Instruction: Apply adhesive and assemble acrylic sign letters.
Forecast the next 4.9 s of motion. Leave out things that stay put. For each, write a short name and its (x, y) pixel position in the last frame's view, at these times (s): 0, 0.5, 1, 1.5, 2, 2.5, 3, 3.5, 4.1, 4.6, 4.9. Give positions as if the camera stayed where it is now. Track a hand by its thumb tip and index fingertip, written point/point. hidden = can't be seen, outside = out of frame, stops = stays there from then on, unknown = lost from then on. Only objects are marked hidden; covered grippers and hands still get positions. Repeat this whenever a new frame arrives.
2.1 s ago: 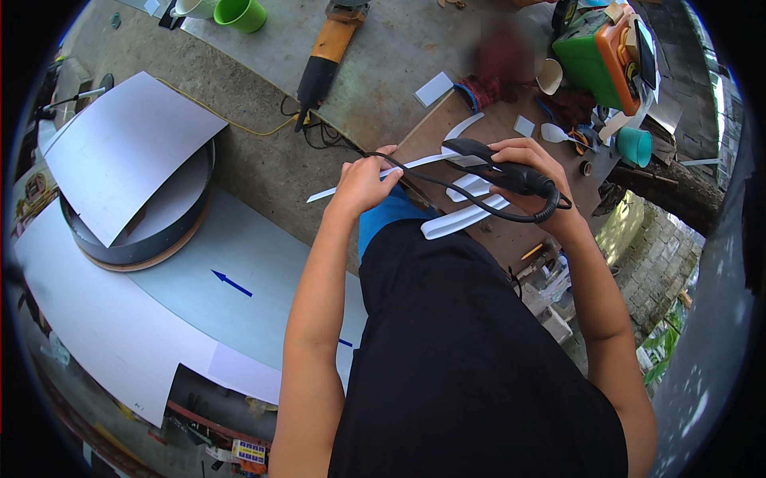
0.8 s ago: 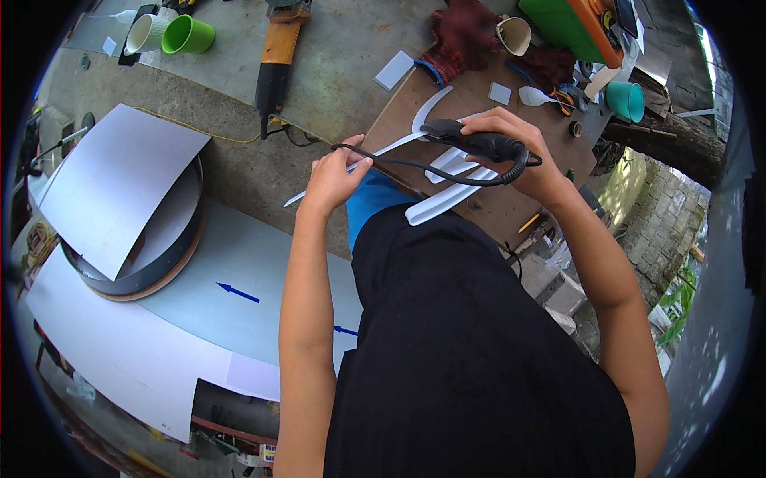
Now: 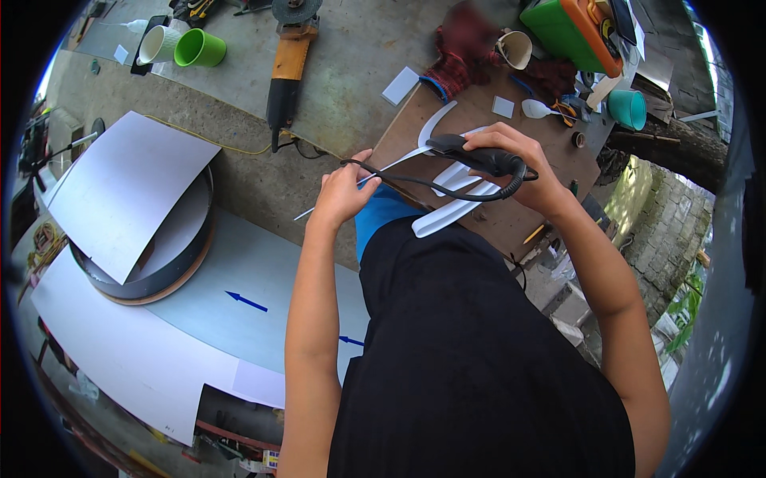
black hair straightener: (479, 154) (479, 154) (478, 155) (477, 155) (477, 156) (477, 156) (477, 157) (474, 159) (458, 164) stops
right hand: (474, 172)/(469, 145) (475, 171)/(468, 145) (474, 173)/(468, 145) (474, 173)/(468, 145) (474, 174)/(469, 146) (475, 174)/(468, 145) (474, 175)/(469, 146) (476, 180)/(465, 152) (455, 185)/(448, 156) (451, 181)/(442, 156) (458, 184)/(441, 156)

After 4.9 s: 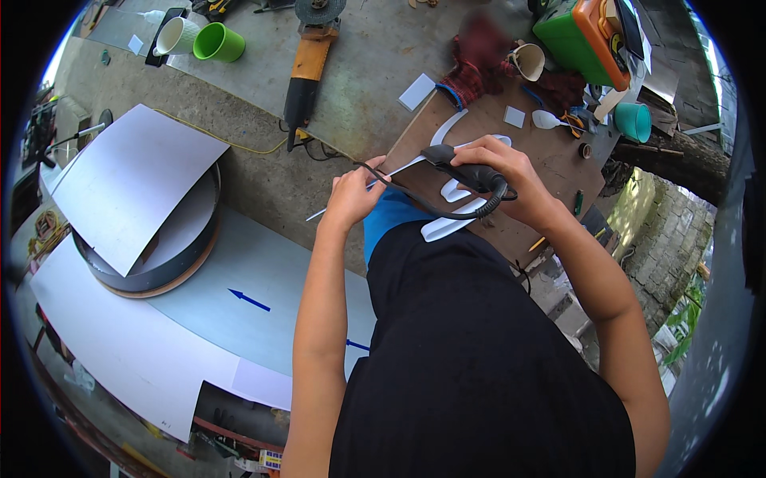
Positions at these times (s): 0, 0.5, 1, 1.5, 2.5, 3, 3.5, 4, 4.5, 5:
black hair straightener: (468, 171) (468, 170) (468, 170) (467, 171) (466, 171) (438, 150) (365, 78) (355, 125) stops
white zigzag acrylic letter with edging strip: (455, 192) (455, 192) (454, 192) (454, 192) (455, 193) (445, 218) (460, 189) (471, 173) (450, 169) (457, 171)
left hand: (386, 181)/(379, 158) (378, 186)/(381, 160) (374, 187)/(380, 160) (377, 184)/(381, 161) (377, 183)/(383, 161) (378, 186)/(384, 163) (374, 189)/(381, 163) (354, 168)/(361, 161) (341, 142)/(351, 138) (366, 100)/(376, 101)
right hand: (470, 190)/(456, 161) (469, 189)/(456, 161) (468, 188)/(456, 161) (466, 189)/(455, 162) (470, 193)/(459, 165) (449, 169)/(423, 152) (353, 103)/(346, 97) (502, 180)/(511, 180) (459, 191)/(462, 196) (472, 192)/(470, 196)

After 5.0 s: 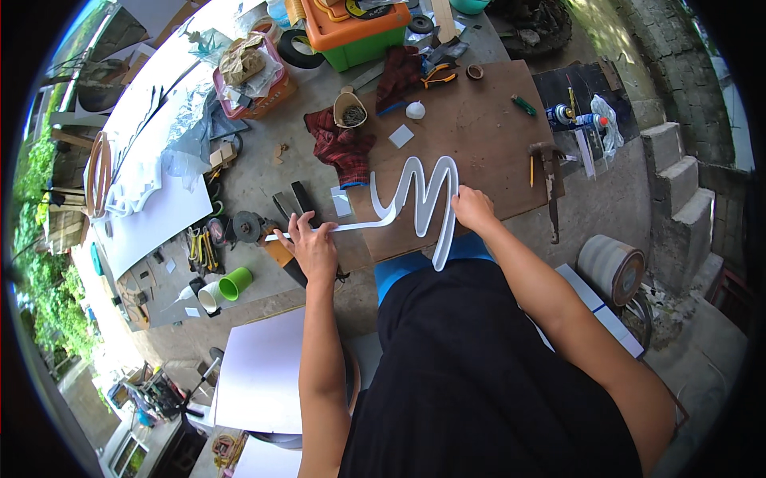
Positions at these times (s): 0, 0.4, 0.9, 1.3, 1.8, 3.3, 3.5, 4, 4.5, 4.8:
white zigzag acrylic letter with edging strip: (425, 201) (460, 195) (533, 149) (511, 129) (499, 143) (484, 160) (486, 157) (484, 154) stops
left hand: (328, 233)/(333, 227) (340, 177)/(353, 174) (465, 75)/(480, 75) (464, 62)/(483, 66) (462, 87)/(477, 87) (445, 111)/(456, 100) (444, 112)/(454, 101) (445, 110)/(456, 97) (450, 98)/(465, 87) (463, 89)/(476, 80)
right hand: (453, 197)/(458, 198) (491, 196)/(494, 199) (539, 168)/(536, 177) (518, 153)/(519, 164) (521, 164)/(522, 172) (508, 174)/(510, 183) (511, 170)/(513, 179) (507, 171)/(509, 179) (515, 162)/(520, 163) (515, 165)/(521, 163)

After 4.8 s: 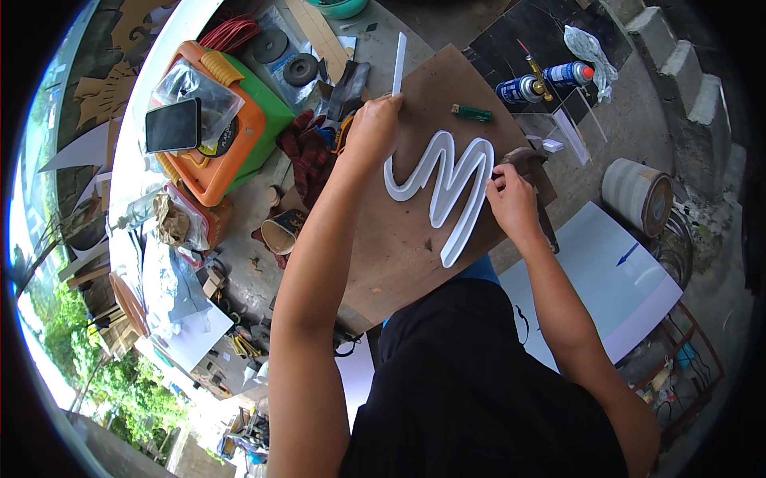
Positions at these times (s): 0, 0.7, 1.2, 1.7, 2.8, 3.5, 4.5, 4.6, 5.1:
small round wooden disc: (254, 263) (254, 263) (254, 263) (254, 263) (254, 263) (254, 263) (233, 270) (219, 278) (422, 173)
left hand: (390, 120)/(403, 96) (402, 138)/(405, 106) (397, 204)/(377, 179) (407, 247)/(397, 229) (254, 246)/(247, 239) (298, 180)/(289, 167) (245, 258)/(242, 259) (225, 267)/(223, 268) (426, 182)/(415, 169)
right hand: (488, 182)/(496, 173) (415, 85)/(409, 74) (391, 94)/(379, 79) (462, 55)/(463, 49) (456, 241)/(454, 232) (480, 240)/(478, 232) (471, 229)/(470, 222) (459, 219)/(456, 210) (441, 179)/(428, 170)

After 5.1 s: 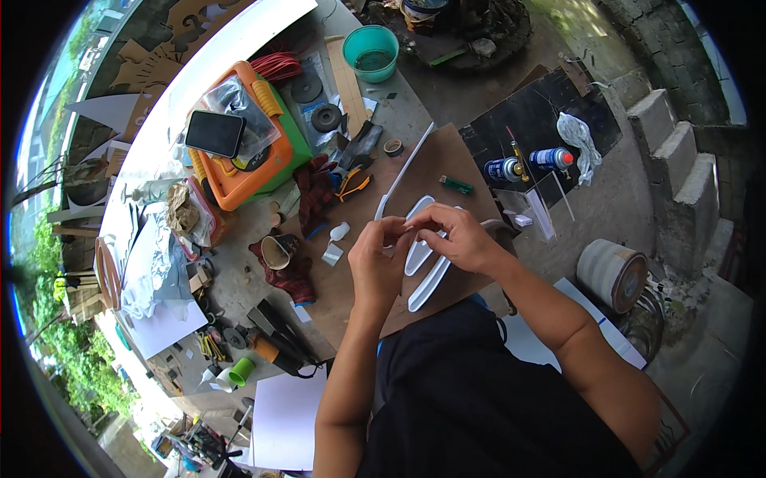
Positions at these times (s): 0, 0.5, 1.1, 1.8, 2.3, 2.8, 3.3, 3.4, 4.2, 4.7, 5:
small round wooden disc: (403, 226) (428, 170) (416, 165) stops
small square acrylic piece: (332, 255) (332, 255) (332, 255) (332, 255) (332, 255) (332, 255) (332, 255) (332, 255) (332, 255) (336, 257) (355, 256)
left hand: (406, 234)/(399, 222) (394, 184)/(390, 177) (403, 181)/(400, 173) (385, 245)/(375, 231) (381, 237)/(379, 224) (387, 246)/(371, 225) (395, 245)/(373, 219) (394, 244)/(374, 219) (394, 247)/(371, 233) (344, 266)/(325, 259) (359, 261)/(353, 252)
right hand: (418, 234)/(409, 225) (429, 169)/(432, 163) (420, 166)/(425, 162) (416, 162)/(411, 162) (423, 151)/(417, 151) (424, 156)/(414, 153) (424, 152)/(415, 150) (424, 153)/(414, 151) (421, 159)/(408, 151) (440, 155)/(429, 142) (444, 189)/(434, 181)

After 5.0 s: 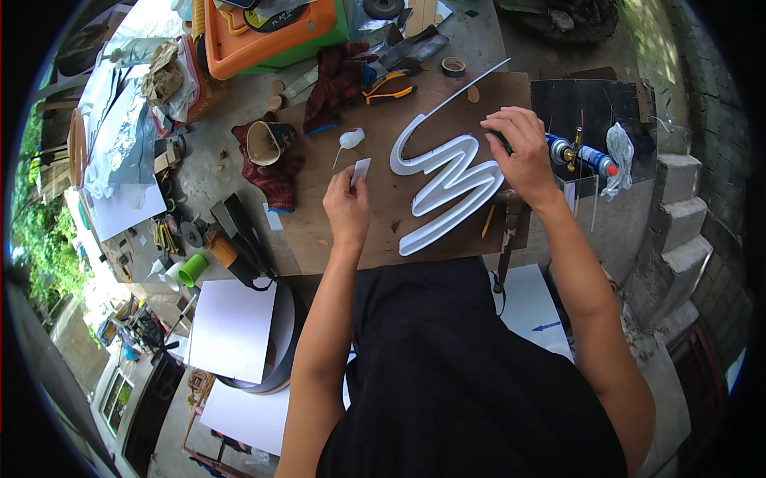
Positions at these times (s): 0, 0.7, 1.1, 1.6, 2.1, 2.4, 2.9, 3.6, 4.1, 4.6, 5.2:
white zigzag acrylic letter with edging strip: (444, 184) (445, 185) (443, 185) (447, 180) (448, 176) (448, 178) (456, 167) (444, 179) (440, 185) (445, 186) (446, 184)
small square acrylic piece: (360, 172) (396, 169) (397, 169) hidden hidden hidden hidden hidden hidden hidden hidden
white rectangular acrylic piece: (273, 217) (273, 217) (273, 217) (273, 217) (273, 217) (272, 208) (340, 202) (415, 168) stops
left hand: (360, 177)/(356, 166) (408, 175)/(403, 140) (407, 173)/(402, 138) (399, 169)/(407, 142) (412, 166)/(418, 138) (425, 169)/(417, 138) (414, 166)/(412, 139) (413, 178)/(409, 140) (411, 170)/(406, 142) (409, 170)/(401, 143) (406, 166)/(398, 139)
right hand: (492, 137)/(488, 124) (487, 142)/(484, 132) (475, 141)/(470, 130) (328, 260)/(320, 256) (282, 231)/(278, 225) (282, 233)/(279, 228) (387, 209)/(383, 205) (431, 178)/(432, 177) (428, 177)/(420, 156) (472, 127)/(456, 114) (461, 84)/(455, 82)

